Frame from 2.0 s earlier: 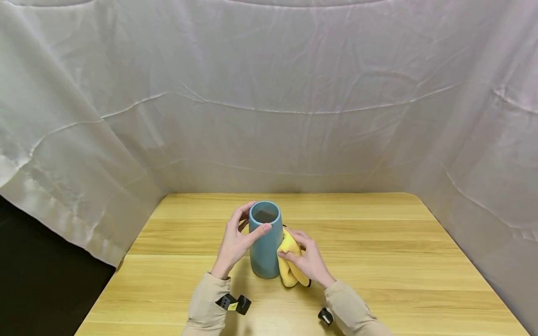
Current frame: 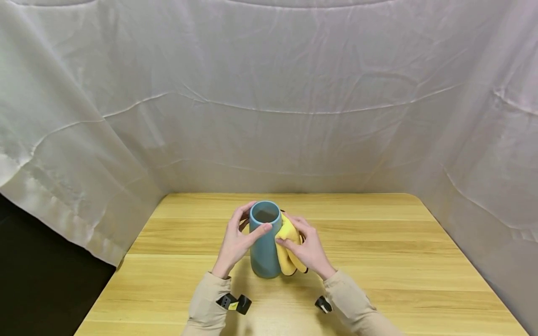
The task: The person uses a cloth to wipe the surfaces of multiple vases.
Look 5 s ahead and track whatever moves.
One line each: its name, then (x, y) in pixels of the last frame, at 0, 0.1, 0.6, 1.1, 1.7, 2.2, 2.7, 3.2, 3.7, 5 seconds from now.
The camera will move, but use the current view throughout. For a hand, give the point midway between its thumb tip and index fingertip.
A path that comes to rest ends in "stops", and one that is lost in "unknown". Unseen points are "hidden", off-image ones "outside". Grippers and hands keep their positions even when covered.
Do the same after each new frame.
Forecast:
yellow cloth: (289, 248) (290, 251) (292, 261) (289, 251) (288, 238) (290, 255) (292, 260) (289, 246) (288, 237) (291, 259)
right hand: (281, 226) (281, 230) (282, 240) (281, 229) (279, 218) (281, 233) (282, 238) (280, 224) (278, 217) (282, 238)

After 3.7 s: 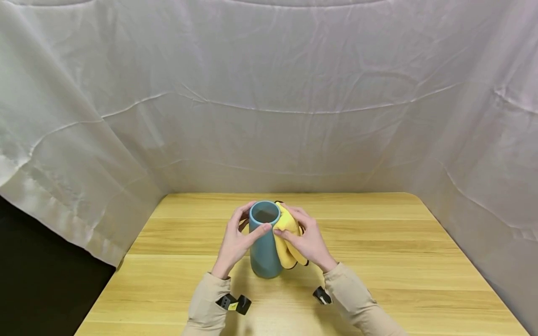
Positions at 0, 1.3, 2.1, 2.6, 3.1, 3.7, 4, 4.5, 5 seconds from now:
yellow cloth: (288, 237) (291, 260) (287, 237) (289, 246) (291, 260) (290, 254) (287, 237) (287, 238) (291, 261)
right hand: (278, 217) (282, 238) (278, 216) (280, 224) (282, 240) (282, 231) (279, 217) (279, 218) (282, 239)

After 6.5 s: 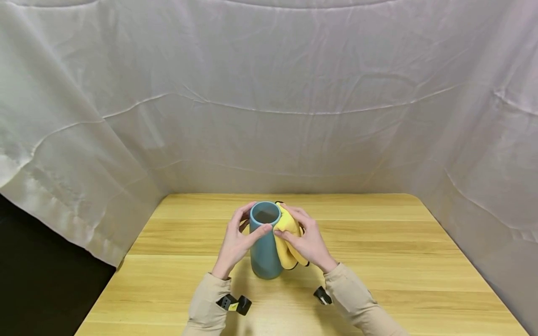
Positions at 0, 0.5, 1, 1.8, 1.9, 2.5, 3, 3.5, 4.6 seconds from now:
yellow cloth: (288, 238) (290, 249) (292, 260) (289, 239) (289, 239) (290, 248) (291, 261) (290, 256) (289, 247)
right hand: (279, 217) (281, 227) (282, 239) (279, 218) (279, 218) (281, 226) (282, 239) (282, 233) (280, 225)

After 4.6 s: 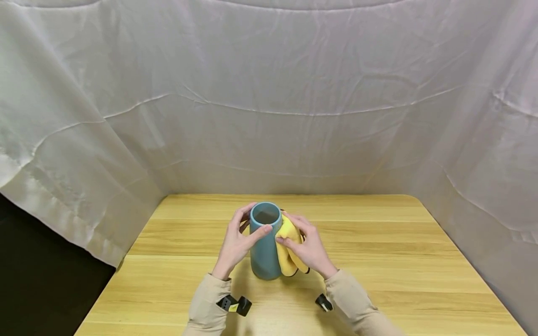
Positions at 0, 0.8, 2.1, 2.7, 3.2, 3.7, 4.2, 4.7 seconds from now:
yellow cloth: (289, 247) (291, 260) (292, 260) (291, 259) (289, 248) (288, 238) (288, 241) (290, 257)
right hand: (281, 225) (282, 240) (284, 238) (283, 238) (281, 226) (278, 217) (279, 219) (281, 235)

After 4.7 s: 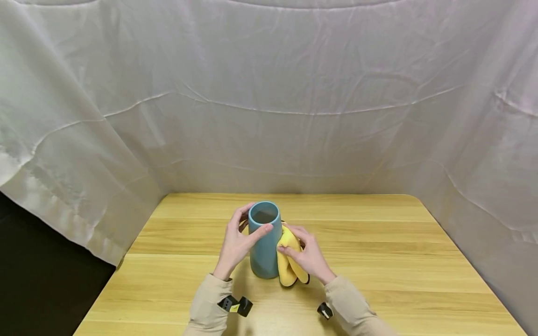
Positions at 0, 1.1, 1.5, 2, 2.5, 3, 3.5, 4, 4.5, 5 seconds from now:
yellow cloth: (290, 257) (288, 242) (288, 239) (289, 247) (292, 260) (292, 259) (288, 238) (287, 237) (289, 249) (291, 258)
right hand: (281, 235) (279, 220) (278, 217) (279, 225) (281, 239) (282, 236) (279, 217) (278, 215) (280, 226) (281, 236)

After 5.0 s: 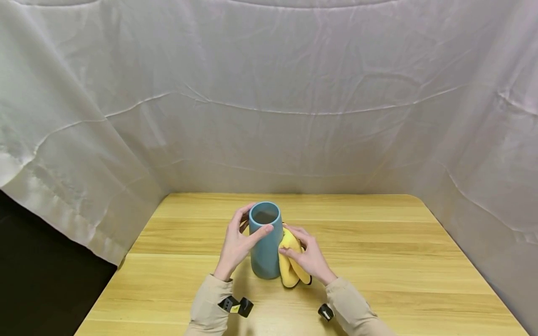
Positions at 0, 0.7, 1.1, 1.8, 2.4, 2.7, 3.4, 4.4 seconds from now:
yellow cloth: (292, 259) (289, 242) (288, 239) (291, 256) (292, 260) (291, 253) (289, 240) (293, 261)
right hand: (282, 236) (280, 219) (279, 216) (281, 234) (282, 238) (281, 230) (279, 216) (283, 239)

